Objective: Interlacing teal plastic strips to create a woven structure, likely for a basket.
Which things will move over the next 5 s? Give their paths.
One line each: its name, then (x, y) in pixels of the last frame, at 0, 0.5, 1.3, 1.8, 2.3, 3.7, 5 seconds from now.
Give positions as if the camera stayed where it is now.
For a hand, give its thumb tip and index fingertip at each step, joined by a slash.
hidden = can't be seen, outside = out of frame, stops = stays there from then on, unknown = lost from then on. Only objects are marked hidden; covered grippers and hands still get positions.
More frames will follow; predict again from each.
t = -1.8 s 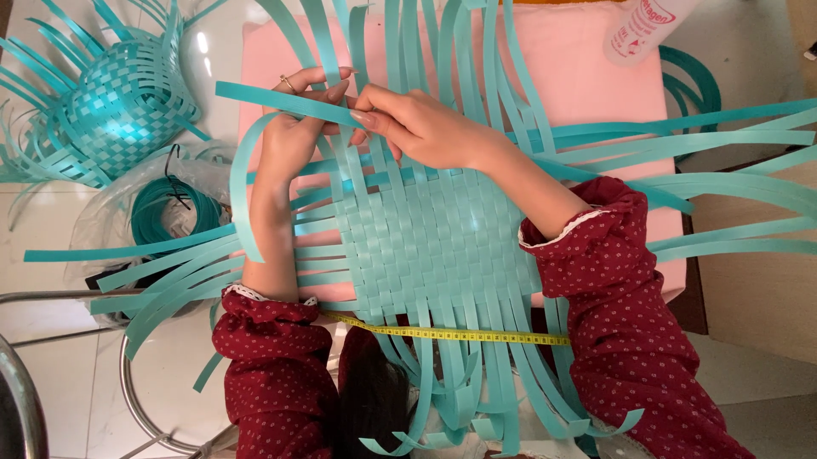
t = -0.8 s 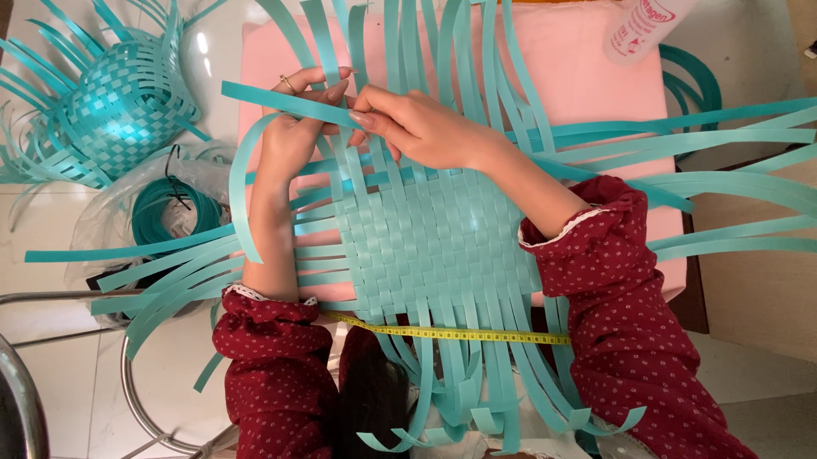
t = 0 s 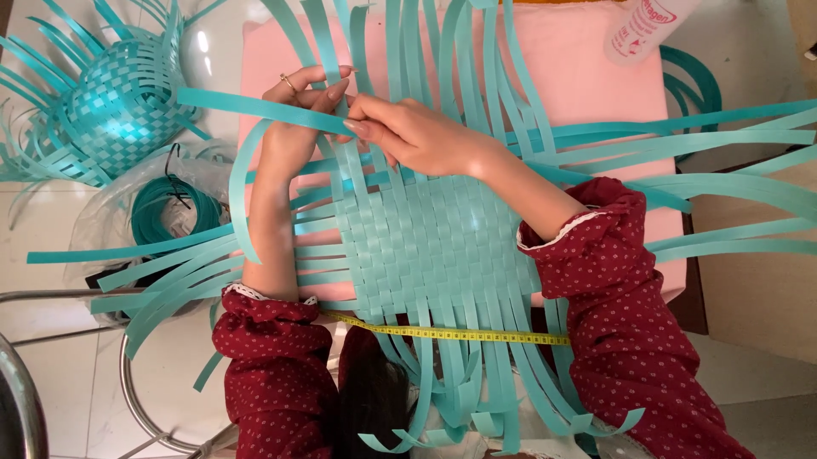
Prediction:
long dark teal plastic strip: (327, 124) (337, 112) (346, 105) (353, 102) (366, 93) (534, 140) (531, 132)
left hand: (339, 89)/(331, 77) (337, 92)/(325, 74) (333, 93)/(324, 78) (338, 87)/(350, 73) (337, 88)/(349, 74) (349, 84)/(336, 136) (337, 82)/(322, 120)
right hand: (355, 128)/(359, 141) (366, 118)/(374, 129) (370, 111)/(374, 122) (373, 108)/(378, 118) (385, 97)/(395, 110) (393, 56)/(391, 71) (395, 48)/(406, 51)

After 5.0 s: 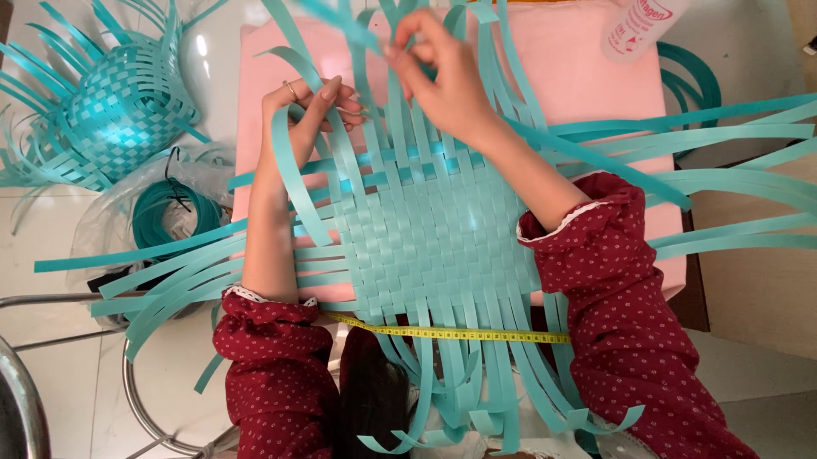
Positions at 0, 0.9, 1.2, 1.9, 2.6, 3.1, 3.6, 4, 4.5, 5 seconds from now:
long dark teal plastic strip: (526, 133) (494, 130) (520, 136) (455, 164) (532, 133) (515, 99) (445, 60) (383, 82) (389, 83) (390, 82)
left hand: (332, 85)/(317, 123) (334, 93)/(315, 128) (332, 93)/(307, 126) (357, 116)/(324, 130) (344, 89)/(341, 111) (333, 83)/(341, 114) (341, 86)/(349, 108) (346, 96)/(324, 125) (348, 97)/(354, 120) (348, 97)/(344, 124)
right hand: (389, 50)/(400, 53) (366, 113)/(364, 110) (375, 136)/(374, 138) (385, 90)/(385, 99) (397, 137)/(388, 146) (369, 133)/(385, 129) (433, 19)/(429, 32) (384, 80)/(383, 97) (362, 81)/(384, 102) (365, 88)/(382, 101)

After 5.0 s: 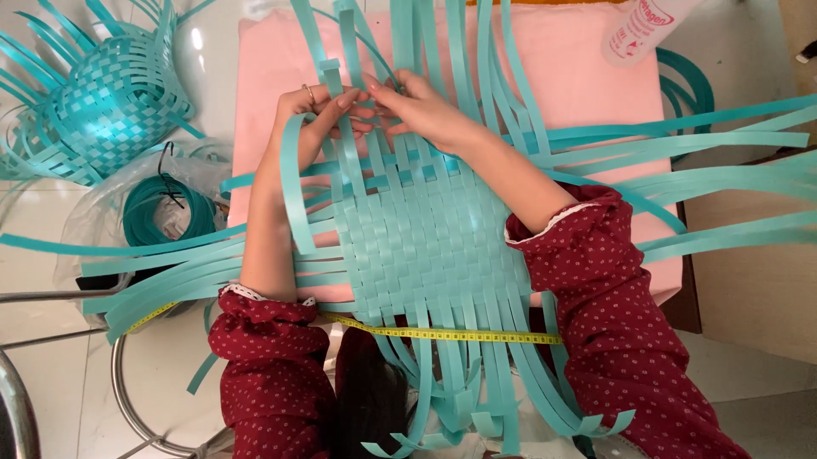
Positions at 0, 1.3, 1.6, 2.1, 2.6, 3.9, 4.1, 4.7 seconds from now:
long dark teal plastic strip: (394, 80) (405, 74) (407, 73) (395, 88) (403, 83) (604, 13) (598, 55) (606, 63)
flat woven teal strip panel: (428, 244) (430, 244) (429, 244) (429, 244) (429, 244) (468, 244) (468, 244) (480, 239)
left hand: (353, 95)/(348, 122) (349, 87)/(325, 120) (342, 86)/(325, 117) (343, 86)/(351, 96) (345, 91)/(348, 98) (346, 74)/(238, 32) (351, 97)/(273, 96) (555, 199)/(560, 147)
right hand: (369, 87)/(385, 100) (366, 85)/(406, 85) (368, 83)/(403, 83) (349, 106)/(402, 96) (355, 91)/(391, 95) outside (564, 58)/(588, 65) (559, 88)/(596, 75)

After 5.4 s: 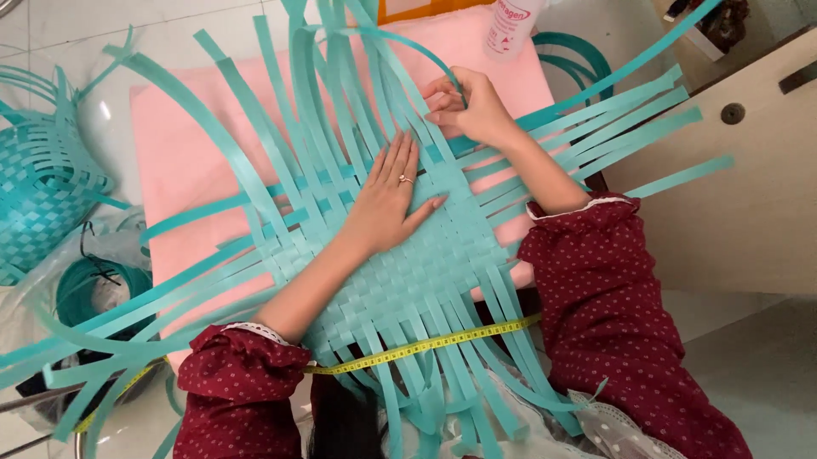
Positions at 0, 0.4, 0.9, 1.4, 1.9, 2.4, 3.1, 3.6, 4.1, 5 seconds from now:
long dark teal plastic strip: (456, 84) (455, 87) (446, 98) (451, 82) (471, 104) (468, 105) (466, 105) (467, 103) (457, 81) (439, 102)
left hand: (441, 198)/(419, 138) (441, 200)/(419, 141) (441, 199)/(418, 142) (440, 199)/(418, 141) (441, 199)/(413, 137) (442, 200)/(414, 140) (209, 177)/(207, 195) (226, 222)/(224, 240) (341, 194)/(338, 178) (430, 182)/(417, 146)
right hand: (427, 118)/(431, 96) (426, 122)/(441, 105) (410, 115)/(428, 115) (408, 114)/(429, 106) (451, 150)/(479, 120) (446, 136)/(453, 128) (444, 143)/(450, 135) (443, 142)/(450, 134) (426, 79)/(462, 95) (408, 109)/(433, 121)

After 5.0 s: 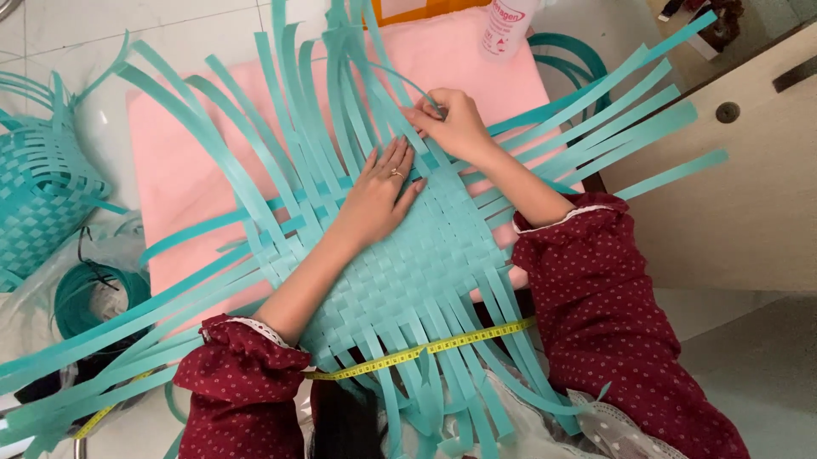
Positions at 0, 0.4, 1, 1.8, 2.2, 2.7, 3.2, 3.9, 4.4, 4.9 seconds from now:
long dark teal plastic strip: (434, 105) (441, 93) (441, 95) (441, 93) (441, 95) (441, 96) (439, 98) (438, 98) (438, 102) (389, 97)
left hand: (427, 185)/(413, 149) (423, 185)/(414, 141) (390, 160)/(391, 127) (385, 143)/(382, 117) (372, 144)/(380, 116) (388, 150)/(372, 136) (368, 150)/(365, 135) (383, 140)/(371, 135) (389, 129)/(376, 127) (366, 146)/(373, 149)
right hand: (404, 112)/(428, 123) (405, 116)/(446, 115) (404, 130)/(447, 116) (407, 133)/(422, 121) (407, 132)/(422, 121) (406, 133)/(421, 121) (409, 137)/(417, 124) (406, 138)/(424, 126) (395, 132)/(427, 117) (393, 128)/(410, 119)

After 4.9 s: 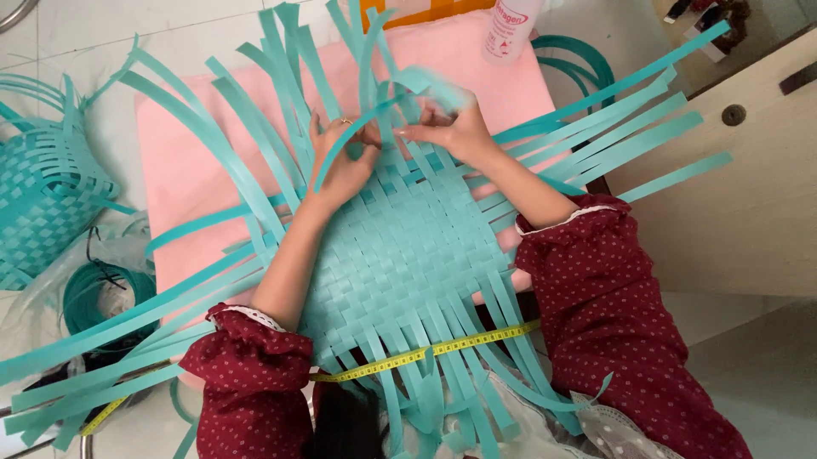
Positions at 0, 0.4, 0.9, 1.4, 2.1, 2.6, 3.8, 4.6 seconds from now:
long dark teal plastic strip: (393, 101) (398, 115) (400, 104) (393, 106) (391, 164) (386, 144) (377, 139) (376, 140)
left hand: (370, 149)/(377, 152) (366, 142)/(377, 128) (342, 145)/(330, 145) (348, 117)/(341, 108) (390, 144)/(397, 137) (304, 129)/(303, 140) (262, 100)/(257, 60) (329, 131)/(306, 147)
right hand: (397, 132)/(413, 122) (391, 142)/(440, 131) (392, 139)/(398, 122) (384, 142)/(400, 139) (388, 144)/(417, 142) (376, 142)/(400, 152) (384, 150)/(386, 138) (380, 148)/(379, 140)

